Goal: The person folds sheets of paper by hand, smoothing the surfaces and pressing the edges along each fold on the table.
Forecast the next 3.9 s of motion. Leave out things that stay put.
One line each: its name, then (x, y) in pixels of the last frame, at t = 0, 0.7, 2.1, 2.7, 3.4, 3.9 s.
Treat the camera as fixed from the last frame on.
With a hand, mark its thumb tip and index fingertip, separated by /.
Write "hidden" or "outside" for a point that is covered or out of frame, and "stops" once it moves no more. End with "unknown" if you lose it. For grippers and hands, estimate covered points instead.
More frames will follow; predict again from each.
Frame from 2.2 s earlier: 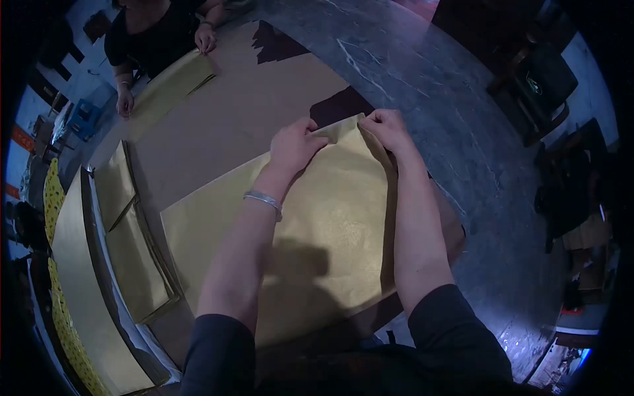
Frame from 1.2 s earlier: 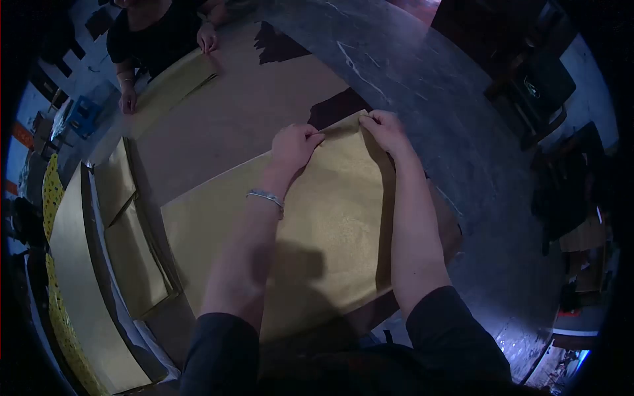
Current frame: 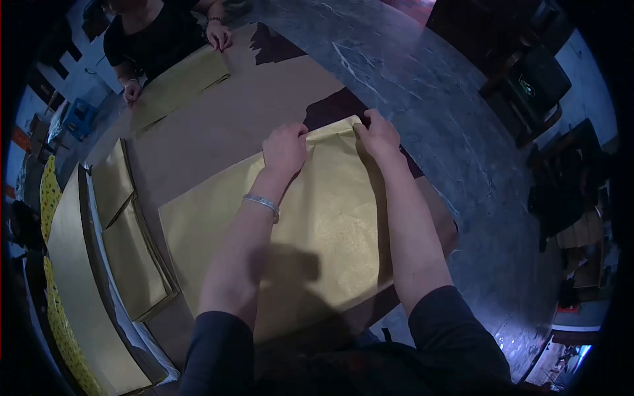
large gold paper sheet: (289, 228) (287, 228) (290, 231) (309, 234) (299, 234) (281, 248)
left hand: (302, 135)/(303, 133) (301, 139)/(301, 135) (253, 181)/(242, 159) (252, 177)/(241, 155) (254, 177)/(241, 156) (344, 289)/(332, 248)
right hand: (358, 125)/(369, 116) (353, 124)/(367, 116) (359, 157)/(370, 133) (358, 251)/(379, 222) (282, 234)/(292, 201) (336, 234)/(336, 207)

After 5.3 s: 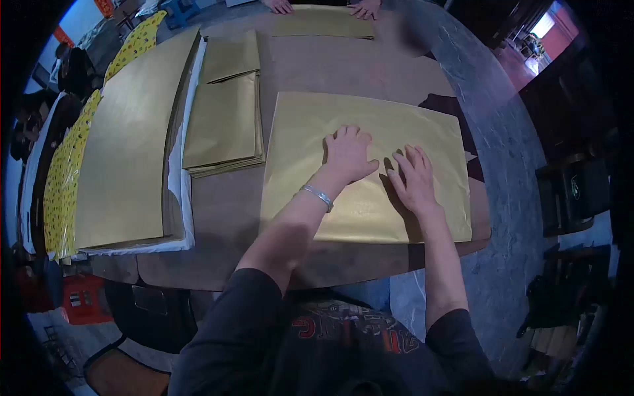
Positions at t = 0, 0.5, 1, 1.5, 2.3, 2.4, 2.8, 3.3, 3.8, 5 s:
large gold paper sheet: (367, 166) (373, 167) (384, 170) (388, 172) (394, 174) (394, 173) (390, 172) (388, 174) (364, 170) (402, 182)
left hand: (371, 159)/(365, 138) (342, 148)/(331, 125) (330, 149)/(319, 125) (334, 146)/(317, 123) (345, 167)/(341, 145) (343, 168)/(340, 147) (334, 158)/(328, 134) (328, 157)/(322, 132) (267, 230)/(271, 203) (269, 219)/(280, 212)
right hand: (390, 173)/(396, 155) (396, 169)/(402, 152) (361, 215)/(367, 189) (463, 218)/(478, 206) (412, 167)/(421, 161) (416, 169)/(424, 162) (401, 157)/(407, 139) (346, 146)/(354, 124) (433, 169)/(441, 157) (361, 237)/(374, 210)

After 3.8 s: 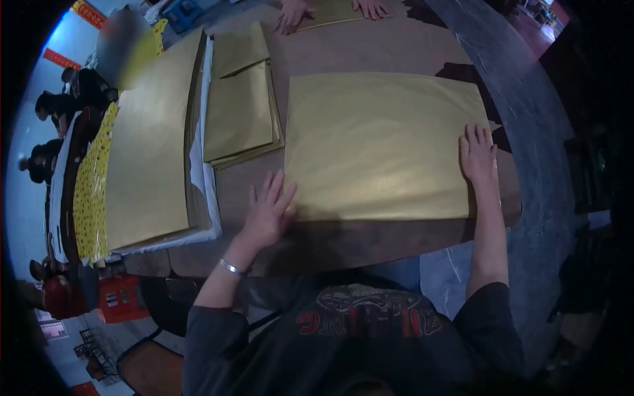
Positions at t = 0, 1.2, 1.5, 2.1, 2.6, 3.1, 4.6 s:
large gold paper sheet: (384, 146) (420, 153) (431, 157) outside (418, 186) (390, 224) (376, 165)
left hand: (291, 213)/(293, 186) (287, 202)/(298, 193) (315, 153)/(326, 136) unknown
right hand: (458, 141)/(465, 127) (381, 214)/(392, 185) (421, 201)/(424, 190) unknown

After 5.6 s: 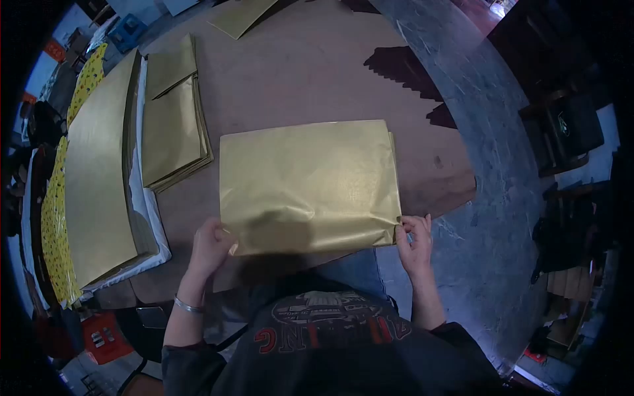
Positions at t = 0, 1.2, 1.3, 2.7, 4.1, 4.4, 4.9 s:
large gold paper sheet: (309, 186) (300, 32) (287, 78) (304, 143) (317, 144) (313, 142) (305, 144)
left hand: (231, 235)/(224, 231) (183, 74)/(184, 80) (198, 116)/(197, 121) (229, 181)/(218, 169) (328, 144)/(324, 119) (328, 144)/(322, 119) (295, 111)/(292, 94)
right hand: (399, 228)/(404, 220) (443, 30)/(419, 30) (415, 70)/(403, 68) (392, 159)/(394, 155) (411, 153)/(404, 160) (351, 114)/(357, 102) (326, 113)/(334, 96)

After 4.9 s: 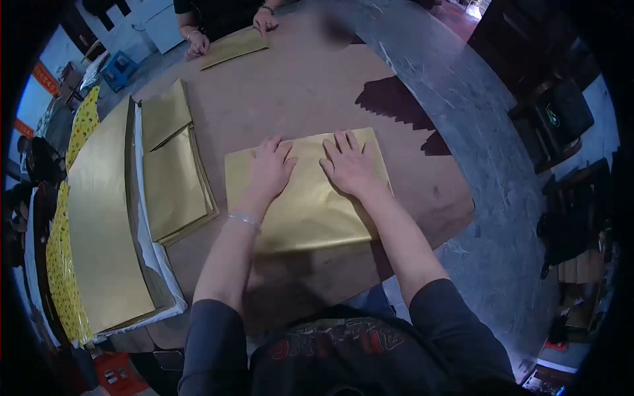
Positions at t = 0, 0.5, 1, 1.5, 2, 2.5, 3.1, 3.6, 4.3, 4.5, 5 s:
large gold paper sheet: (307, 192) (302, 194) (305, 194) (302, 196) (314, 197) (317, 198) (311, 197) (308, 195) (303, 203) (299, 198) (300, 88)
left hand: (294, 160)/(289, 143) (283, 161)/(265, 140) (285, 162)/(271, 140) (278, 230)/(260, 205) (265, 241)/(249, 215) (263, 239)/(251, 215) (274, 235)/(261, 212) (291, 231)/(280, 202) (240, 256)/(242, 247) (204, 214)/(176, 188) (234, 112)/(237, 81)
right hand: (325, 161)/(330, 141) (335, 154)/(344, 132) (320, 154)/(323, 134) (322, 152)/(323, 132) (250, 205)/(259, 178) (325, 212)/(341, 186) (375, 200)/(394, 171) (338, 160)/(349, 135) (287, 260)/(286, 242) (302, 206)/(310, 201) (402, 31)/(388, 25)

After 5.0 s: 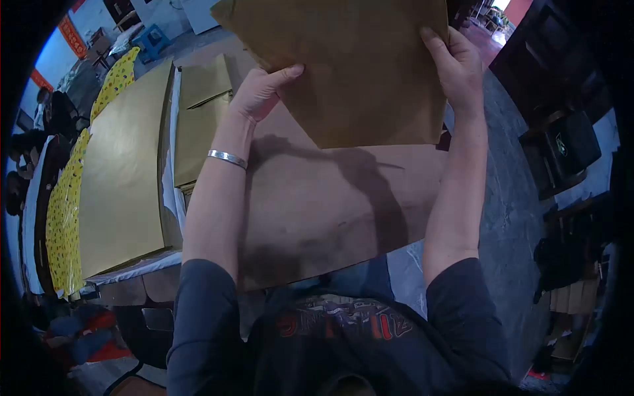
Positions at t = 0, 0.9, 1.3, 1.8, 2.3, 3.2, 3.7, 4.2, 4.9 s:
large gold paper sheet: (352, 59) (338, 223) (339, 223) (338, 183) (336, 184) (332, 181) (332, 182) (328, 187) (327, 179)
left hand: (300, 67)/(299, 50) (287, 249)/(295, 242) (284, 242)/(291, 237) (285, 199)/(278, 201) (283, 202)/(277, 194) (281, 201)/(281, 181) (287, 213)/(278, 191) (282, 175)/(267, 163) (282, 178)/(290, 177)
right hand: (424, 32)/(416, 28) (393, 241)/(386, 227) (394, 240)/(389, 229) (394, 194)/(395, 189) (387, 196)/(388, 195) (385, 193)/(386, 193) (386, 194)/(387, 194) (386, 200)/(387, 198) (311, 168)/(312, 156)

